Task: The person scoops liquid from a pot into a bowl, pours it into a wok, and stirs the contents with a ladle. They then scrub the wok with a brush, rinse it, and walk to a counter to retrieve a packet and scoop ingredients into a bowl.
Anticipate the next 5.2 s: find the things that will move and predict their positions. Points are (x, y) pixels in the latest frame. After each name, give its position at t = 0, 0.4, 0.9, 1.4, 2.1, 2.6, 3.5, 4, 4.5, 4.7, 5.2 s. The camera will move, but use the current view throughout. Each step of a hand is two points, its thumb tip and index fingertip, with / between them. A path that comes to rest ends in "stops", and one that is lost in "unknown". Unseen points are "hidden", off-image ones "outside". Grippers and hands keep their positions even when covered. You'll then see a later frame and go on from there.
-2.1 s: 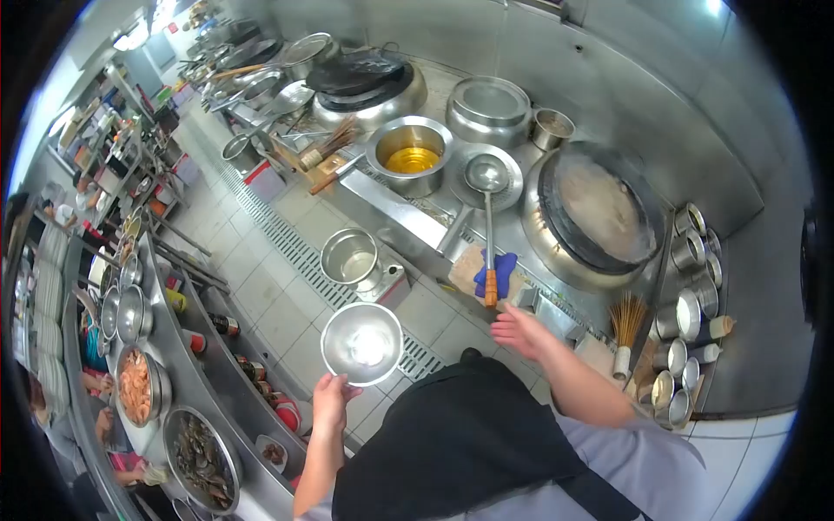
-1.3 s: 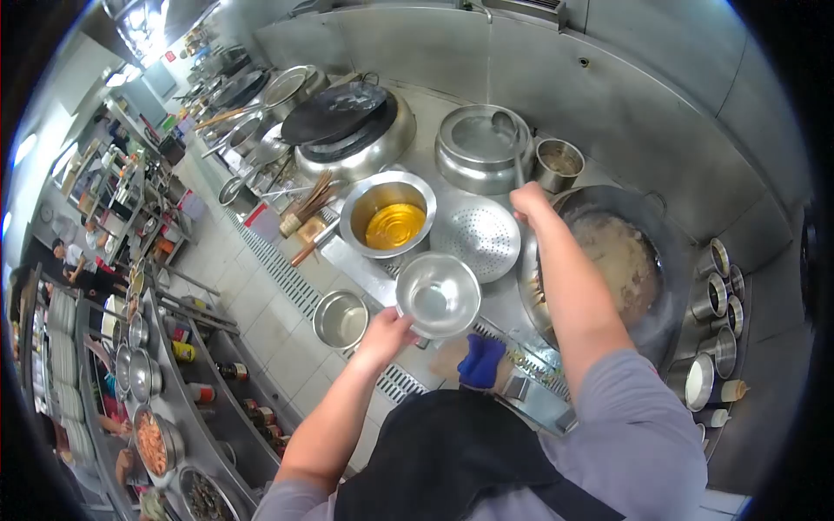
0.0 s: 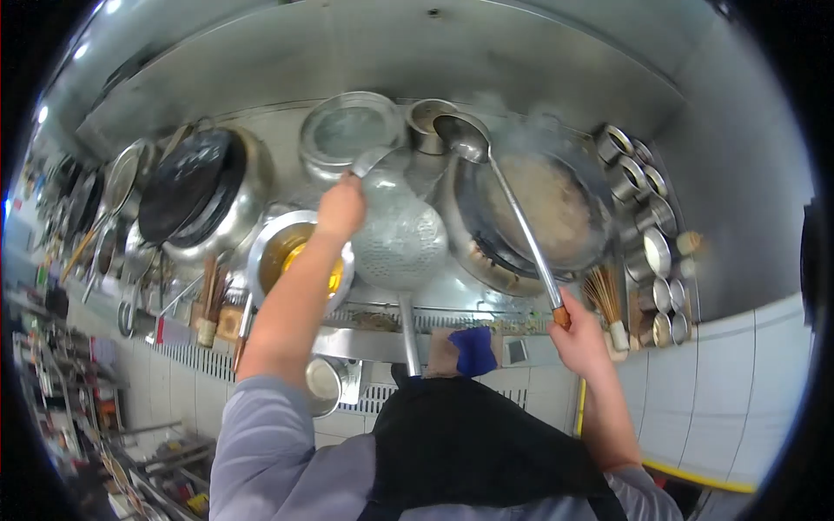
small steel bowl: (379, 167) (408, 199) (400, 250) (396, 244) stops
long steel ladle with wooden grip: (512, 208) (621, 214) (619, 256) (632, 278) (506, 292) (462, 302) (619, 253) (609, 274) (583, 269) (540, 270) (487, 285)
left hand: (356, 191)/(354, 185) (377, 220)/(370, 216) (385, 274)/(387, 272) (373, 300)/(375, 310) (398, 354)/(379, 343) (337, 323)/(341, 326) (324, 356)/(339, 356) (391, 365)/(396, 365) (391, 380)/(394, 381) (387, 388)/(392, 385) (383, 391)/(387, 394)
right hand: (553, 321)/(555, 285) (628, 308)/(630, 284) (633, 317)/(629, 312) (669, 325)/(654, 324) (572, 330)/(546, 334) (500, 350)/(492, 343) (625, 315)/(624, 310) (640, 305)/(626, 305) (633, 307)/(612, 309) (596, 304)/(573, 307) (529, 331)/(522, 326)

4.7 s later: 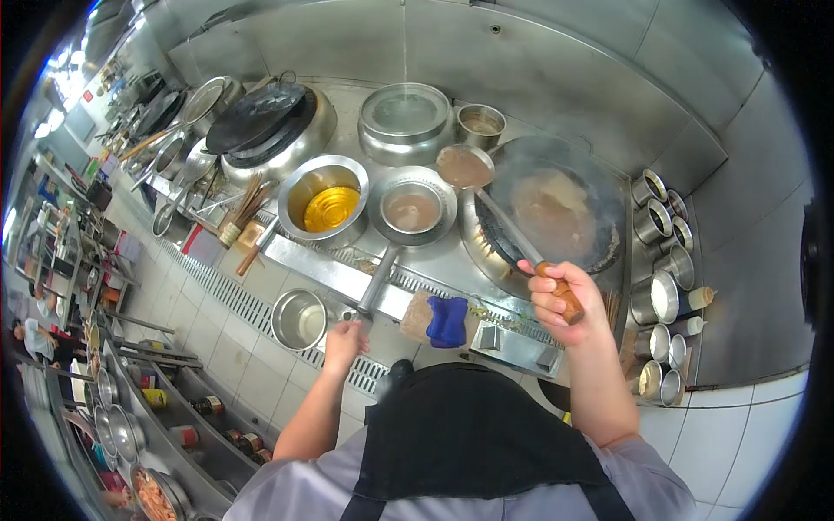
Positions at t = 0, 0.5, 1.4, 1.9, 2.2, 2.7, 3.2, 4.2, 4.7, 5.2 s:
long steel ladle with wooden grip: (506, 224) (462, 238) (629, 249) (640, 280) (668, 234) (633, 167) (632, 174) (625, 164) (624, 157) (615, 146)
blue cloth: (447, 322) (447, 322) (453, 309) (457, 285) (513, 277) (529, 270) (546, 298) (546, 324) (540, 321) (536, 324)
black wok with loop handles: (550, 208) (550, 208) (550, 208) (550, 208) (553, 210) (549, 209) (558, 222) (556, 228) (558, 227) (561, 222)
left hand: (356, 322)/(362, 324) (352, 326)/(355, 333) (465, 326)/(448, 310) (451, 274)/(469, 262) (512, 250)/(525, 264) (539, 258)/(539, 259) (550, 290)/(551, 288) (543, 306)/(548, 310) (538, 309)/(543, 309) (533, 313)/(540, 313)
right hand: (553, 268)/(528, 264) (488, 286)/(484, 283) (619, 348)/(623, 351) (635, 362)/(639, 364) (670, 313)/(673, 314) (676, 201)/(672, 194) (684, 216)/(683, 209) (691, 206)/(690, 199) (691, 199)/(689, 190) (687, 185)/(685, 172)

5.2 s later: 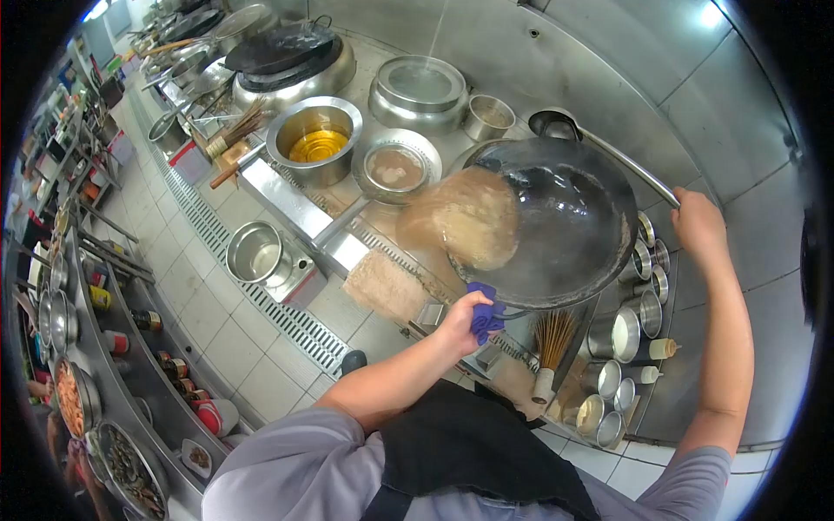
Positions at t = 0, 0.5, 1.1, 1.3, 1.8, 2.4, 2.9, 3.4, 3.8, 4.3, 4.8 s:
long steel ladle with wooden grip: (614, 154) (598, 129) (633, 171) (662, 175) (537, 150) (436, 100) (506, 110) (599, 251) (568, 272) (483, 89) (445, 90)
blue cloth: (486, 314) (469, 317) (487, 306) (502, 284) (450, 271) (400, 271) (403, 263) (396, 270) stops
left hand: (486, 298)/(494, 301) (467, 302)/(481, 304) (494, 290)/(499, 294) (510, 268)/(509, 271) (459, 272)/(447, 257) (408, 286)/(394, 267) (403, 267)/(402, 245) (342, 233)/(332, 215) (356, 237)/(343, 233) (314, 259)/(295, 247) (275, 370)/(263, 363)
right hand: (680, 211)/(680, 200) (680, 181)/(675, 160) (682, 236)/(688, 230) (679, 254)/(682, 255) (561, 202)/(559, 198) (438, 105)/(442, 110) (537, 132)/(509, 124) (612, 291)/(604, 287) (590, 339)/(578, 328) (483, 125)/(487, 131) (452, 95)/(443, 97)

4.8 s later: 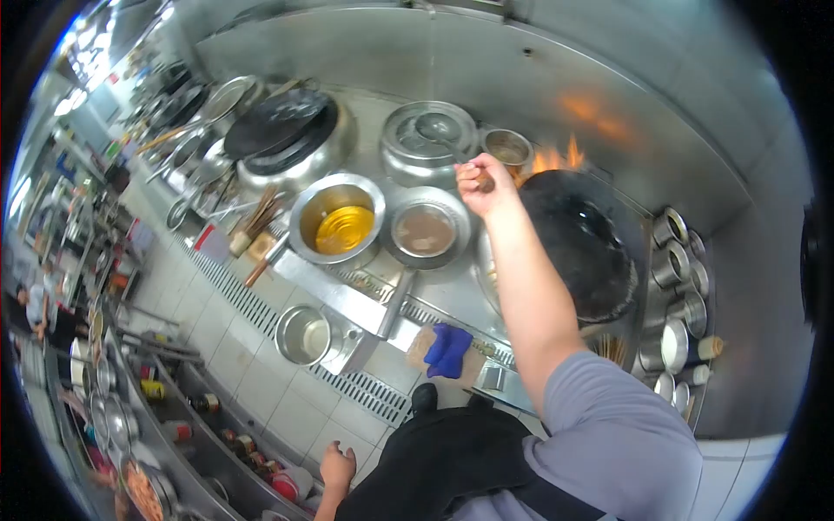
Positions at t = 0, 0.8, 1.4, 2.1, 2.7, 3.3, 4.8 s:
long steel ladle with wooden grip: (461, 155) (664, 302) (618, 388) (637, 386) stops
bamboo wok brush: (609, 349) (609, 349) (609, 349) (656, 332) (540, 221) (546, 267) (623, 308)
left hand: (349, 449)/(336, 443) (537, 386)/(542, 372) (528, 364)/(531, 351) (522, 359)/(526, 344) (560, 347)/(573, 317) (560, 350)/(574, 322) (568, 344)/(587, 318)
right hand: (471, 161)/(462, 165) (659, 361)/(659, 364) (594, 455)/(607, 445) (668, 388)/(672, 356) (564, 239)/(563, 234) (580, 282)/(576, 273) (653, 325)/(648, 311)

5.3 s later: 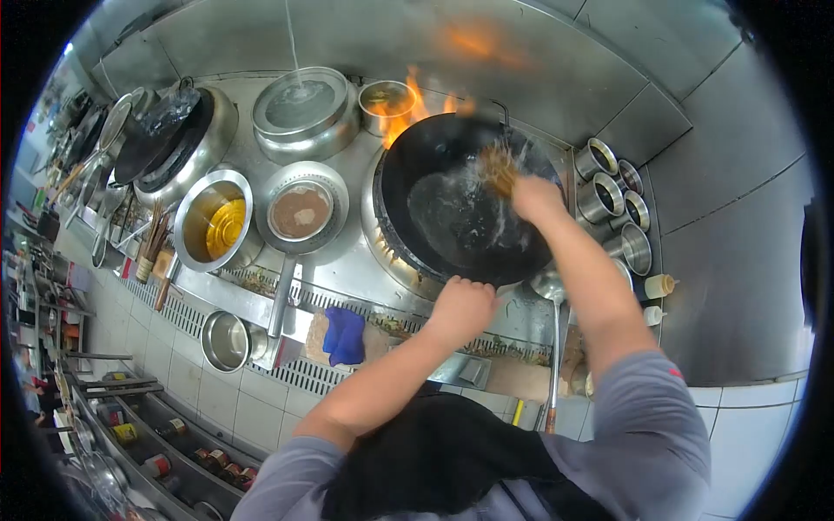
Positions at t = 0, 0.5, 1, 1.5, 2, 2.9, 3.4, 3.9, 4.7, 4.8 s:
bamboo wok brush: (504, 176) (466, 158) (497, 162) (465, 154) (548, 226) (472, 225) (445, 226) (447, 228) (561, 280) (581, 295)
left hand: (497, 301)/(481, 300) (478, 299)/(470, 297) (464, 317)/(474, 290) (454, 324)/(468, 290) (451, 323)/(468, 291) (486, 294)/(468, 296) (477, 303)/(474, 290) (452, 315)/(466, 287) (489, 296)/(476, 295) (490, 314)/(476, 313)
right hand: (519, 198)/(521, 197) (483, 187)/(484, 179) (515, 191)/(518, 189) (481, 185)/(483, 180) (565, 250)/(570, 251) (499, 251)/(497, 240) (479, 257)/(468, 228) (478, 252)/(473, 236) (596, 320)/(586, 281) (611, 336)/(606, 297)

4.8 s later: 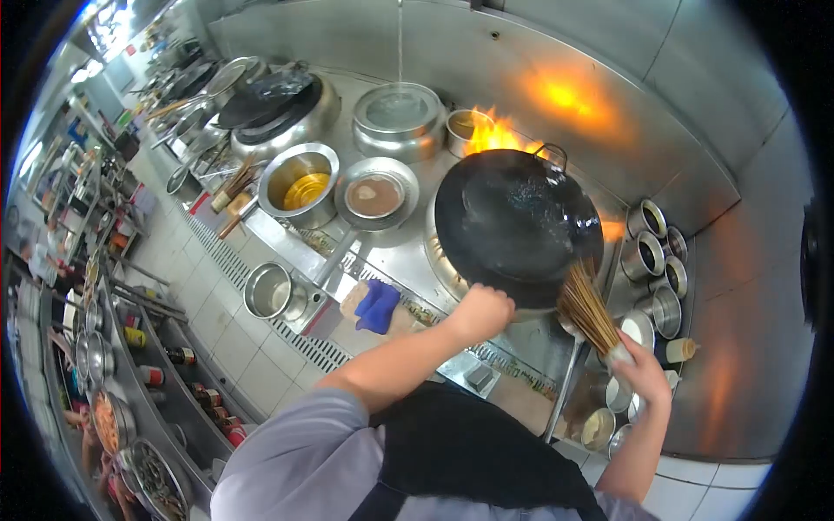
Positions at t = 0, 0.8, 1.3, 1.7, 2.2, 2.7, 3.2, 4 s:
black wok with loop handles: (519, 228) (520, 184) (502, 195) (513, 228) (515, 222) (515, 222) hidden hidden
bamboo wok brush: (596, 319) (630, 354) (547, 368) (551, 363) (551, 363) hidden hidden hidden
left hand: (510, 317)/(498, 313) (523, 242)/(499, 246) (530, 251)/(503, 249) (511, 312)/(496, 306) (387, 402)/(389, 379) (283, 502)/(283, 495) (230, 467)/(227, 460) (150, 374)/(155, 375)
right hand: (617, 367)/(619, 328) (620, 418)/(634, 386) (541, 404)/(559, 383) (505, 398)/(517, 378) (437, 398)/(448, 394) (438, 387)/(449, 373) (284, 393)/(283, 378) (253, 321)/(252, 315)

